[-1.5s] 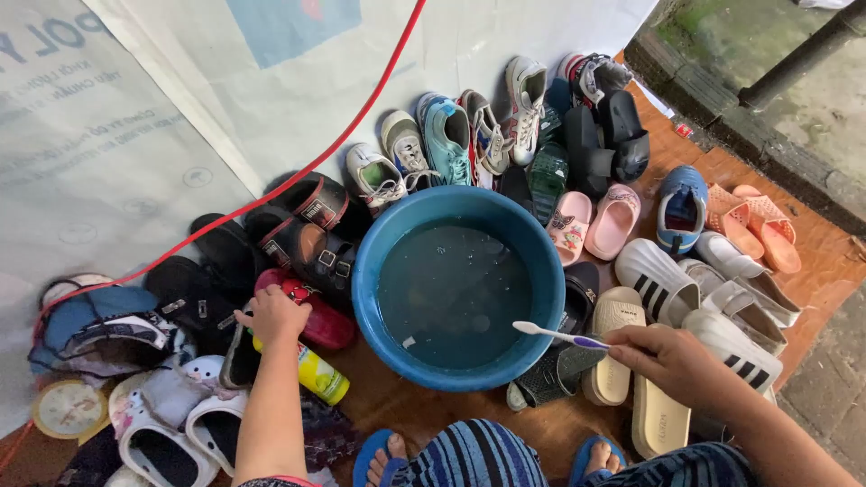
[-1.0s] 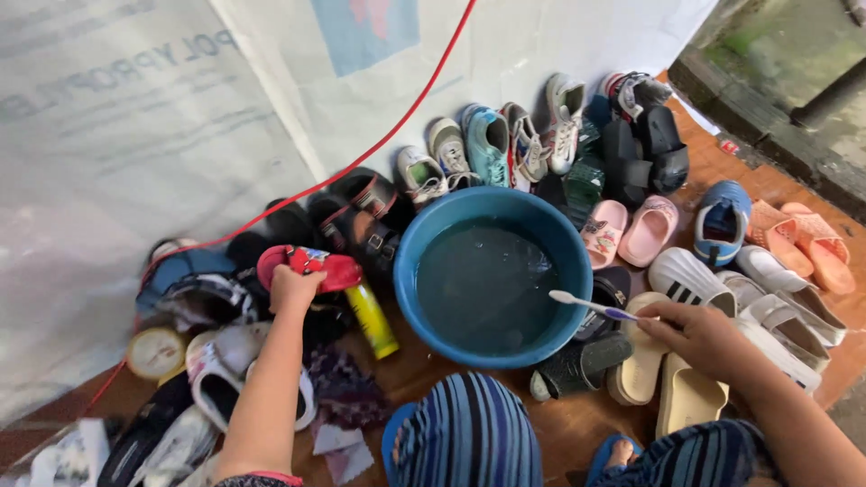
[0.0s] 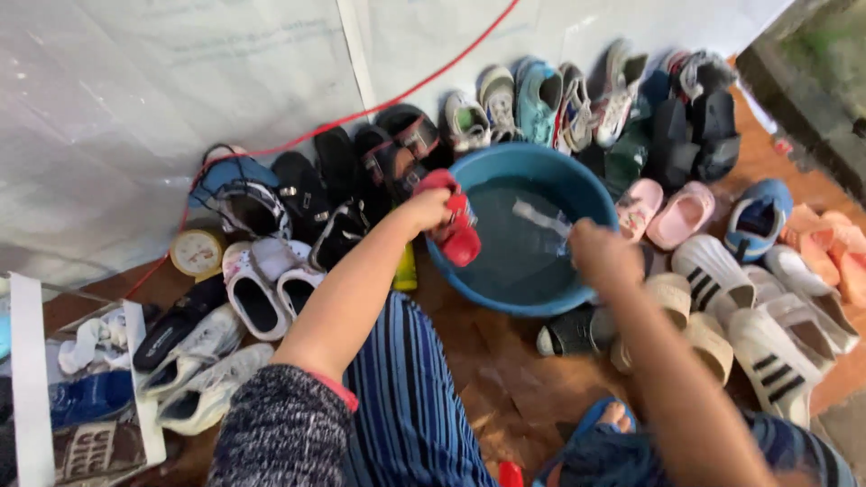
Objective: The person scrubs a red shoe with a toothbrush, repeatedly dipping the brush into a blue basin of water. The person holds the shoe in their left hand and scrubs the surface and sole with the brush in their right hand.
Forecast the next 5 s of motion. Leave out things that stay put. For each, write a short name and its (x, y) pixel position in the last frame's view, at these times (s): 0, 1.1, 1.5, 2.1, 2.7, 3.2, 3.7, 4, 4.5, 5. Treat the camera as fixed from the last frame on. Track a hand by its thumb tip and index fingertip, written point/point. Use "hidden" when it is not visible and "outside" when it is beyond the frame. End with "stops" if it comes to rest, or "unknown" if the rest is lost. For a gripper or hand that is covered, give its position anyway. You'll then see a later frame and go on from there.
red child's slide sandal: (451, 219) (439, 241) (442, 244) (443, 244) (441, 244) (443, 243) (442, 243) stops
white and purple toothbrush: (547, 222) (472, 256) (473, 257) (448, 249) (472, 260) (510, 275) (483, 251) (463, 253) (464, 254) (443, 248)
left hand: (453, 222)/(455, 216) (433, 250)/(427, 244) (431, 252)/(423, 246) (431, 250)/(422, 246) (431, 252)/(422, 246) (429, 249)/(421, 245) (431, 247)/(425, 244) (415, 247)/(417, 242) (407, 221)/(401, 211) (413, 235)/(402, 239)
right hand: (586, 239)/(589, 241) (479, 278)/(473, 283) (481, 281)/(472, 288) (458, 276)/(451, 284) (479, 284)/(471, 292) (528, 290)/(528, 288) (492, 276)/(490, 277) (469, 278)/(461, 279) (469, 280)/(461, 281) (455, 274)/(448, 275)

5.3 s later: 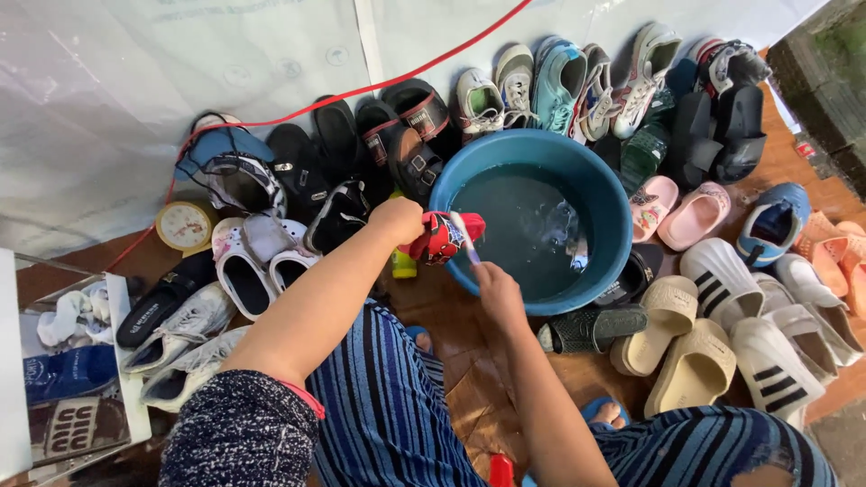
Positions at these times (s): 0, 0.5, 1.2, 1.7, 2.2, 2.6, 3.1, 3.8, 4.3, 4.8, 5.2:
white and purple toothbrush: (468, 243) (521, 260) (467, 233) (467, 238) (483, 239) (520, 251) (466, 236) (469, 236) (503, 242) (475, 234) (468, 236)
right hand: (479, 267)/(473, 269) (536, 278)/(538, 273) (483, 262)/(480, 263) (482, 266)/(478, 269) (497, 266)/(492, 268) (533, 270)/(541, 274) (482, 264)/(480, 264) (486, 265)/(480, 268) (518, 266)/(524, 271) (490, 259)/(494, 259) (483, 259)/(483, 261)

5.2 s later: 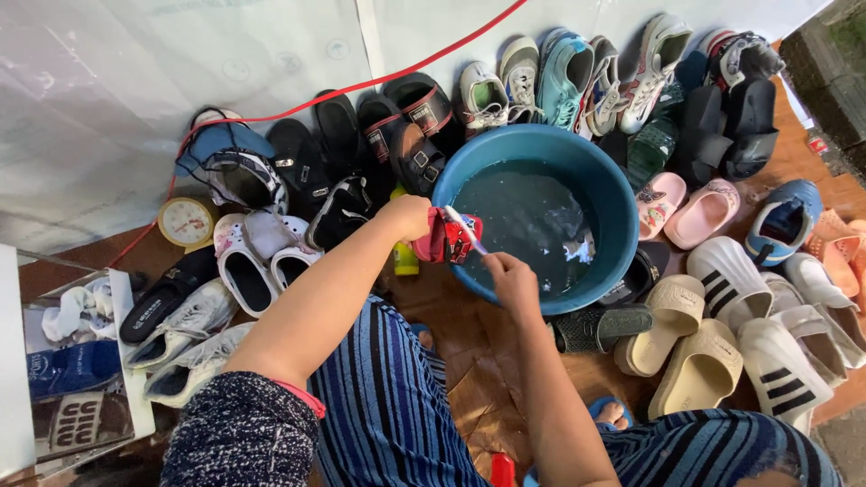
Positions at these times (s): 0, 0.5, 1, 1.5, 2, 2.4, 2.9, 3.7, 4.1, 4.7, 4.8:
red child's slide sandal: (448, 235) (445, 233) (442, 226) (442, 224) (440, 221) (441, 218) (445, 219) (472, 228) (494, 223) (496, 241) (499, 240)
white and purple toothbrush: (470, 234) (484, 236) (473, 241) (477, 241) (480, 246) (477, 241) (472, 239) (491, 219) (503, 222) (596, 190) (615, 174)
left hand: (423, 233)/(421, 228) (426, 227)/(419, 222) (418, 213)/(410, 216) (413, 211)/(407, 216) (408, 205)/(404, 210) (403, 188)/(397, 183) (422, 217)/(413, 210) (457, 213)/(451, 220) (470, 219)/(465, 204) (477, 209)/(485, 204) (479, 214)/(493, 210)
right hand: (484, 258)/(485, 259) (501, 263)/(495, 266) (488, 267)/(483, 273) (488, 270)/(483, 275) (492, 275)/(485, 281) (486, 271)/(477, 277) (479, 270)/(472, 277) (485, 254)/(501, 245) (511, 245)/(516, 244) (582, 221)/(582, 228) (592, 208)/(596, 215)

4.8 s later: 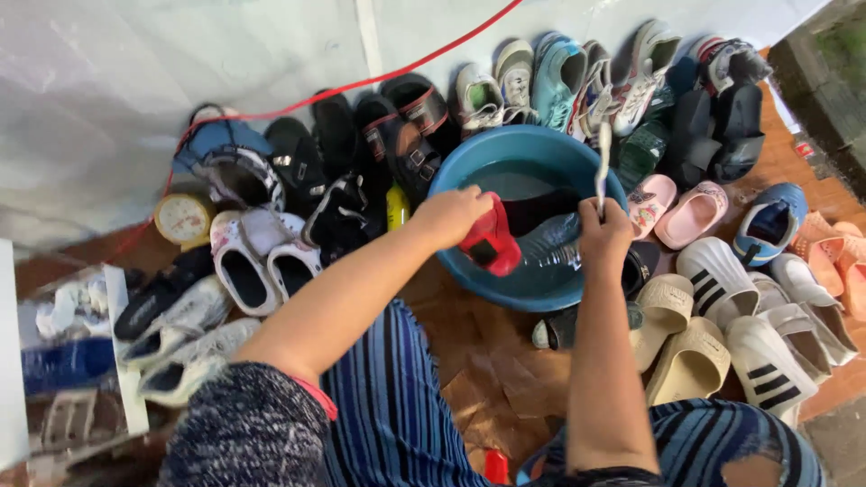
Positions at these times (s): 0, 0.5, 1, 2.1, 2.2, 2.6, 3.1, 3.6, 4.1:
red child's slide sandal: (490, 235) (490, 250) (492, 219) (444, 217) stops
white and purple toothbrush: (602, 172) (597, 175) (538, 205) (511, 238) (491, 236) (482, 242) (474, 243) (475, 241) (459, 234)
left hand: (470, 209)/(484, 206) (479, 226)/(491, 214) (480, 192)/(483, 188) (416, 206)/(412, 205) (413, 206)/(408, 205) (419, 205)/(410, 205) (427, 240)/(403, 218) (413, 232)/(401, 229) (410, 235)/(399, 231)
right hand: (580, 204)/(583, 211) (572, 207)/(573, 208) (521, 231)/(517, 236) (529, 271)/(518, 264) (507, 271)/(499, 261) (499, 273)/(490, 265) (490, 275)/(480, 267) (485, 269)/(478, 270) (472, 264)/(464, 263)

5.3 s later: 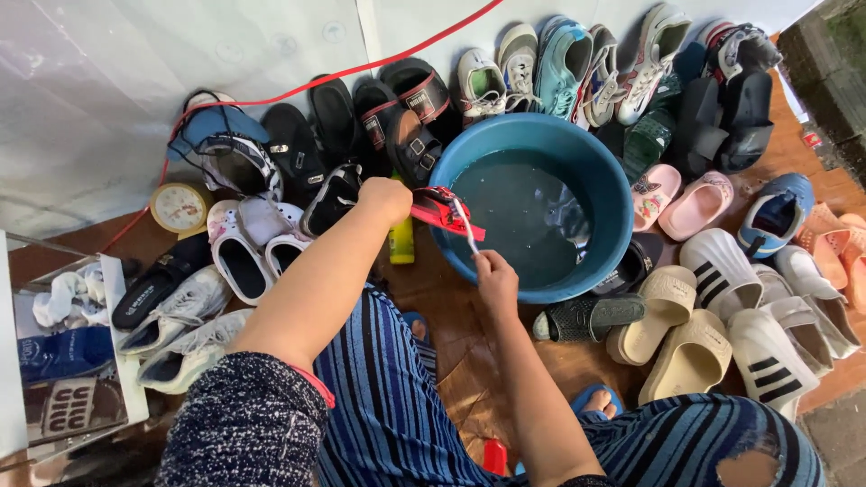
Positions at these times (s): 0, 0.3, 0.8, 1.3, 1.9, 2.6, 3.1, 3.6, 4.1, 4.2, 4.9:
white and purple toothbrush: (467, 229) (470, 233) (470, 234) (501, 233) (473, 225) (472, 228) (498, 243) (494, 252) (487, 252) (505, 251) (473, 243)
left hand: (394, 202)/(394, 214) (391, 203)/(392, 215) (401, 217)/(390, 219) (407, 225)/(397, 220) (408, 225)/(398, 220) (403, 224)/(395, 221) (396, 225)/(389, 221) (393, 230)/(389, 223) (397, 206)/(399, 207) (400, 205)/(398, 179) (398, 224)/(392, 221)
right hand: (480, 260)/(474, 259) (483, 263)/(477, 262) (479, 263)/(473, 262) (519, 258)/(520, 265) (490, 252)/(491, 249) (483, 256)/(479, 256) (506, 264)/(504, 266) (501, 269)/(498, 275) (500, 269)/(500, 273) (522, 271)/(520, 274) (487, 268)/(485, 263)

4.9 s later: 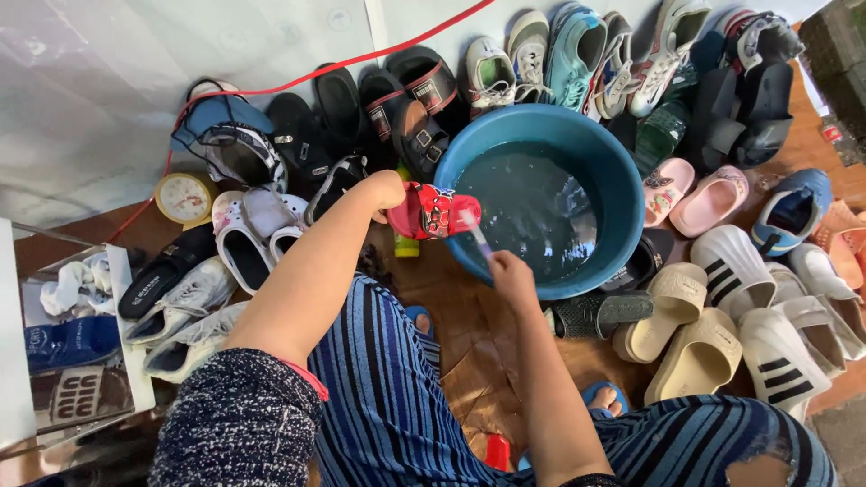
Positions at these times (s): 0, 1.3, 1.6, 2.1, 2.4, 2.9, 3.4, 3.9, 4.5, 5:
white and purple toothbrush: (479, 238) (477, 236) (465, 229) (464, 229) (509, 231) (484, 234) (492, 237) (493, 243) (485, 228) (490, 225)
left hand: (403, 218)/(398, 215) (401, 197)/(409, 199) (403, 201)/(413, 205) (406, 198)/(416, 202) (398, 205)/(405, 209) (396, 208)/(403, 213) (394, 209)/(403, 212) (396, 212)/(398, 211) (396, 206)/(401, 210) (404, 200)/(404, 210)
right hand: (493, 265)/(491, 259) (492, 254)/(488, 245) (474, 238)/(473, 228) (474, 235)/(474, 228) (525, 257)/(524, 252) (502, 258)/(502, 255) (508, 262)/(508, 259) (508, 263)/(509, 263) (494, 255)/(491, 250) (499, 253)/(496, 249)

